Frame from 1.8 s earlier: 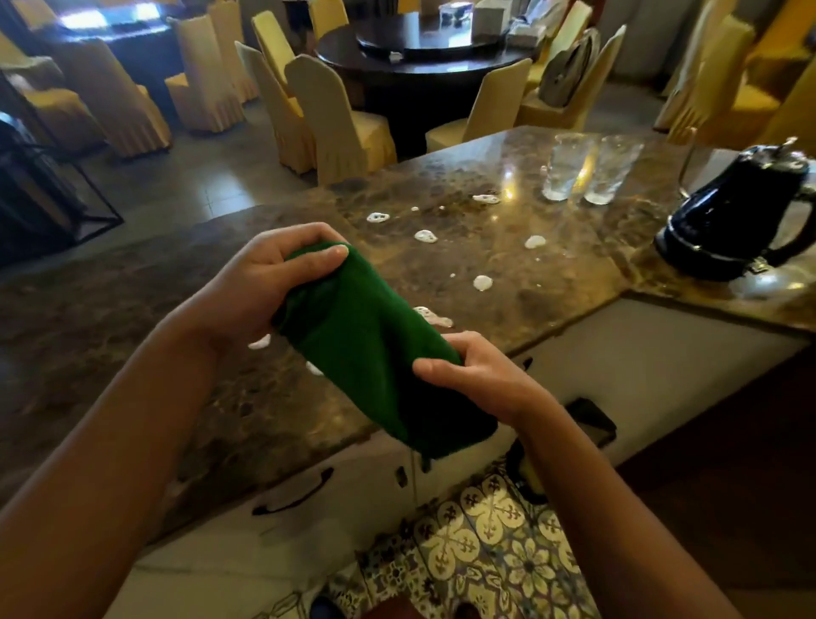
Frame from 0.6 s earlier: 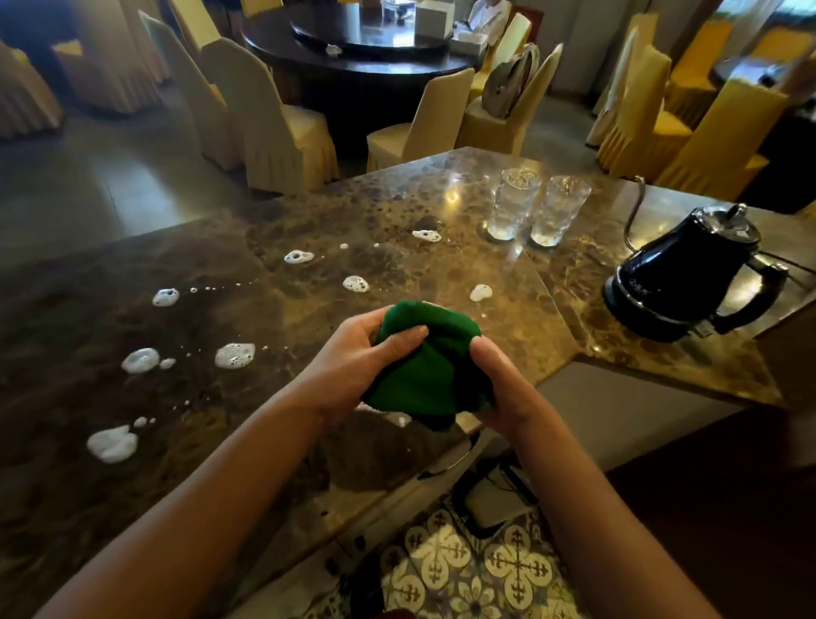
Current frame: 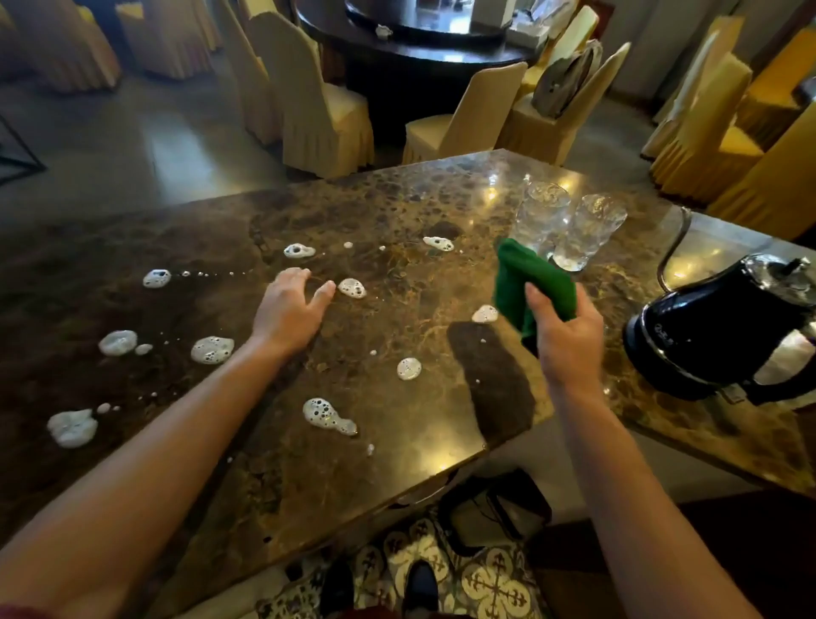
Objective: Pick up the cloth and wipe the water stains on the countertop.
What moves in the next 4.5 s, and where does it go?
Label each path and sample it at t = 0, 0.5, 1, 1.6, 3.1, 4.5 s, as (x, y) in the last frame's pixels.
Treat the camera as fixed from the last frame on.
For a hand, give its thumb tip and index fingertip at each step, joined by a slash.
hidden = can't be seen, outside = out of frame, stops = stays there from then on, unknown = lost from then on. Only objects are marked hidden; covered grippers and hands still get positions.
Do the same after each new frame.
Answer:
green cloth: (532, 291) (504, 326) (453, 246) (436, 342) (507, 334) (386, 294)
left hand: (327, 285)/(304, 276) (319, 305)/(280, 286) (322, 304)/(284, 284) (316, 305)/(278, 286) (305, 306)/(281, 286) (304, 303)/(281, 284)
right hand: (532, 286)/(535, 279) (473, 307)/(498, 283) (428, 236)/(454, 218) (412, 349)/(408, 313) (488, 327)/(495, 297) (365, 295)/(376, 264)

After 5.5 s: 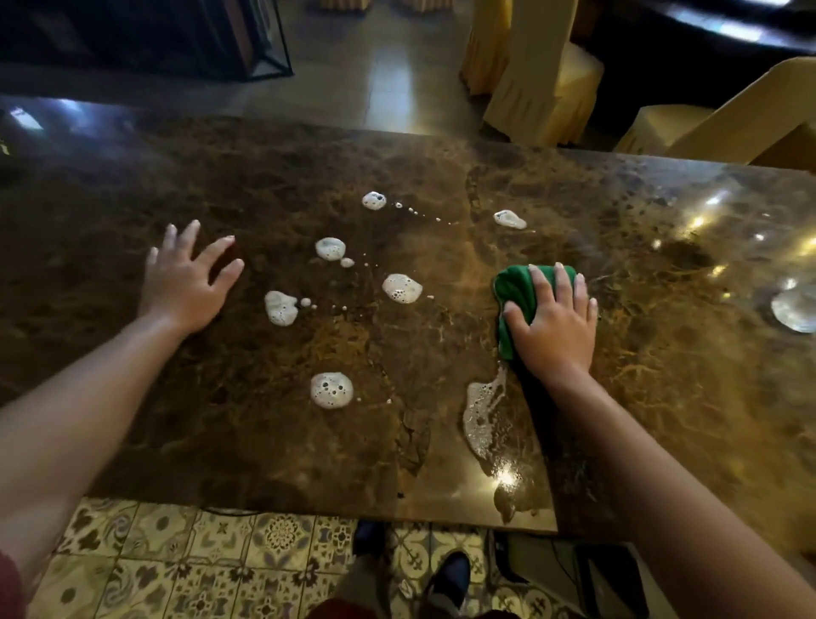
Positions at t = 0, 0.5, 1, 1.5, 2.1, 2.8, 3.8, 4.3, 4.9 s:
green cloth: (533, 309) (555, 251) (377, 252) (458, 277) (366, 197) (442, 338) (447, 349) (281, 306) (305, 292)
left hand: (236, 263)/(226, 244) (237, 264)/(222, 239) (240, 263)/(227, 238) (235, 261)/(222, 235) (230, 261)/(222, 236) (217, 261)/(217, 239) (218, 262)/(217, 241) (212, 267)/(218, 244) (211, 267)/(217, 243)
right hand: (510, 305)/(537, 271) (541, 243)/(573, 228) (347, 254)/(366, 219) (440, 275)/(459, 242) (344, 200)/(359, 173) (446, 335)/(441, 290) (431, 366)/(435, 327) (259, 330)/(256, 292) (278, 309)/(288, 270)

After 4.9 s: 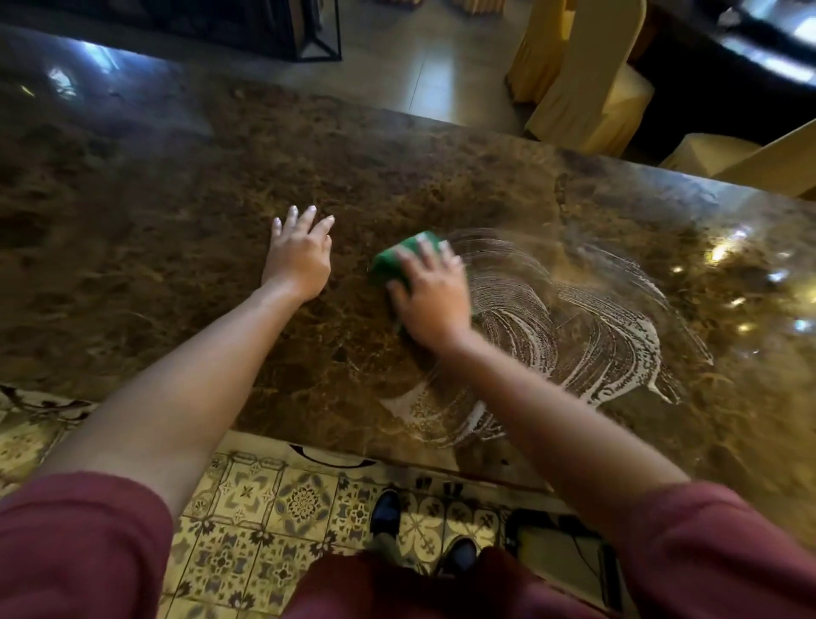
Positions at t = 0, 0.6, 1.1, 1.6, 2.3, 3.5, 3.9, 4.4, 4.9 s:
green cloth: (413, 271) (420, 300) (492, 284) (448, 286) (533, 228) (460, 347) (495, 264) (385, 320) (452, 329)
left hand: (324, 237)/(327, 216) (322, 236)/(323, 214) (323, 238)/(324, 216) (323, 237)/(324, 215) (324, 238)/(324, 216) (323, 238)/(325, 217) (321, 239)/(322, 216) (322, 242)/(324, 220) (349, 232)/(331, 211)
right hand: (389, 283)/(398, 248) (399, 315)/(406, 280) (469, 286)/(485, 258) (461, 224)/(464, 260) (567, 137)/(578, 173) (383, 374)/(406, 320) (454, 256)/(468, 228) (338, 325)/(350, 287) (398, 324)/(414, 292)

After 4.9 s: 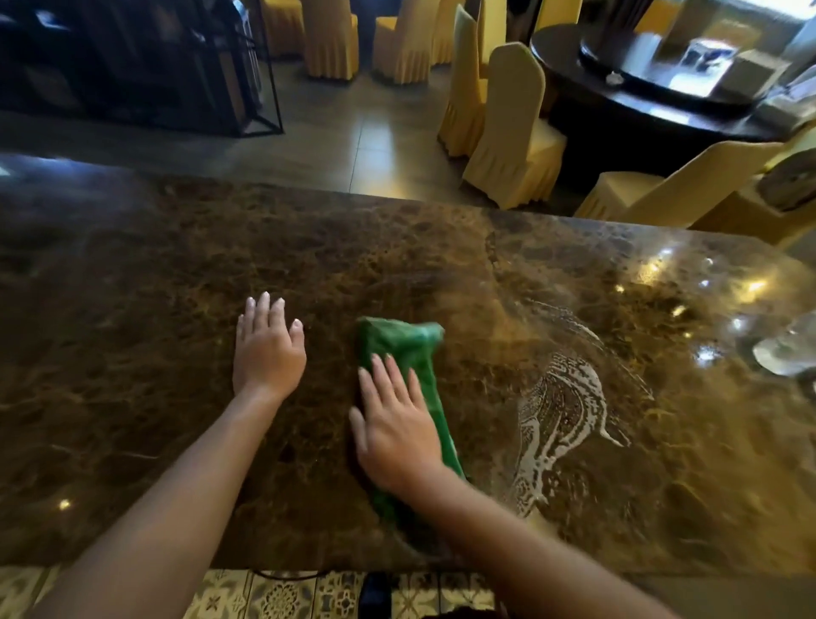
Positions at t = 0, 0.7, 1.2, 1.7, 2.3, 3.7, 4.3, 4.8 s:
green cloth: (405, 408) (528, 446) (574, 418) (681, 440) (351, 519) (733, 513) (394, 512) (482, 434)
left hand: (291, 323)/(272, 303) (301, 339)/(291, 319) (312, 351)/(291, 327) (325, 367)/(301, 351) (314, 366)/(307, 353) (347, 386)/(327, 357) (365, 404)/(336, 364) (325, 399)/(304, 364)
right hand: (349, 413)/(364, 375) (487, 431)/(508, 395) (543, 408)/(548, 374) (664, 433)/(691, 406) (365, 534)/(359, 493) (734, 496)/(728, 466) (348, 567)/(369, 493) (449, 449)/(464, 411)

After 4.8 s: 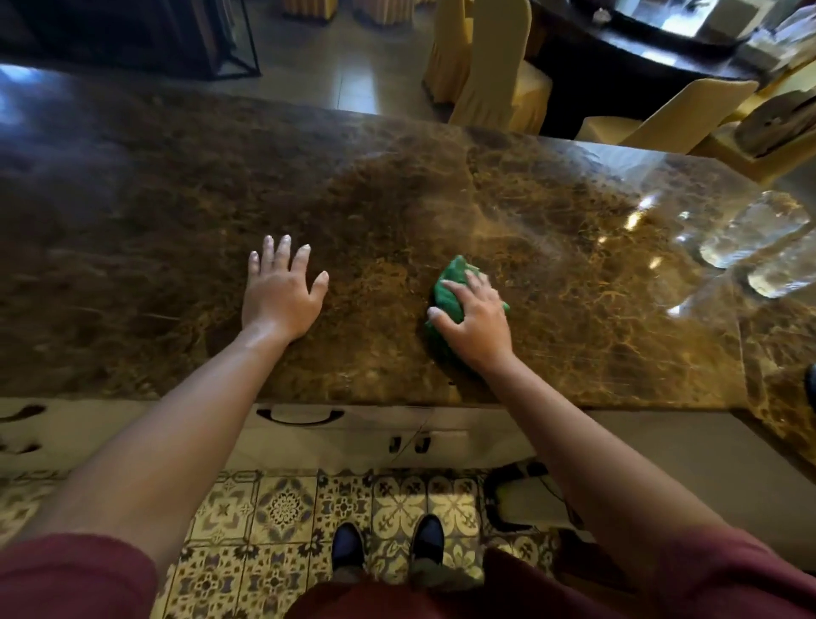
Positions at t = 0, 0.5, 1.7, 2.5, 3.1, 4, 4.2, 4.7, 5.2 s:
green cloth: (459, 300) (426, 400) (435, 396) (641, 346) (414, 396) (490, 323) (496, 346) (503, 333) (407, 335)
left hand: (321, 272)/(300, 248) (334, 275)/(317, 247) (368, 280)/(349, 253) (362, 283)/(345, 255) (364, 283)/(346, 255) (499, 311)/(486, 281) (506, 307)/(514, 290) (504, 254)/(483, 265) (331, 265)/(373, 280)
right hand: (430, 310)/(444, 285) (422, 381)/(411, 357) (427, 379)/(422, 352) (645, 326)/(653, 312) (406, 377)/(401, 352) (517, 278)/(490, 253) (518, 311)/(504, 255) (534, 327)/(505, 309) (398, 306)/(366, 285)

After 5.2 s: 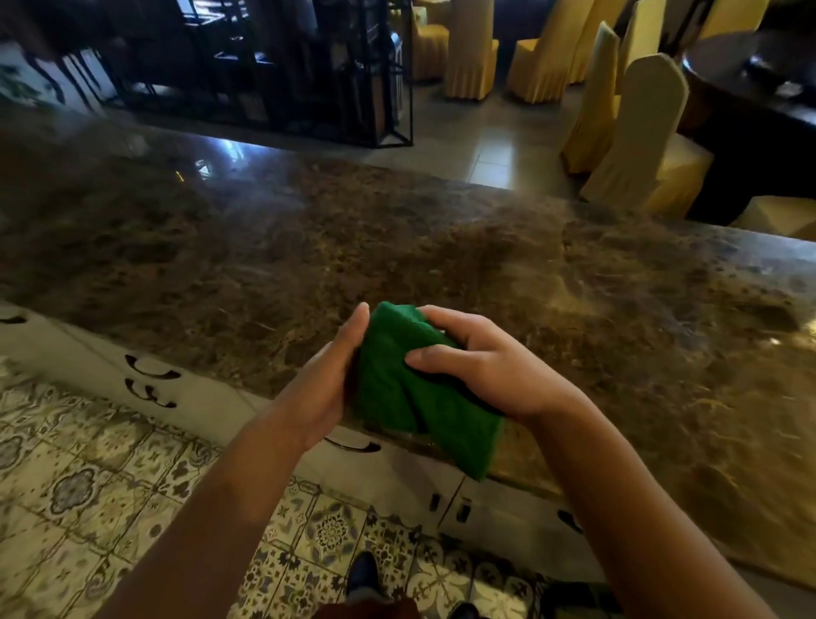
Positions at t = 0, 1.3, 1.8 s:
green cloth: (421, 383) (339, 280) (354, 281)
left hand: (366, 308)/(410, 328) (324, 257)/(317, 236) (342, 283)/(346, 250)
right hand: (411, 353)/(391, 330) (355, 268)/(376, 240) (357, 282)/(390, 264)

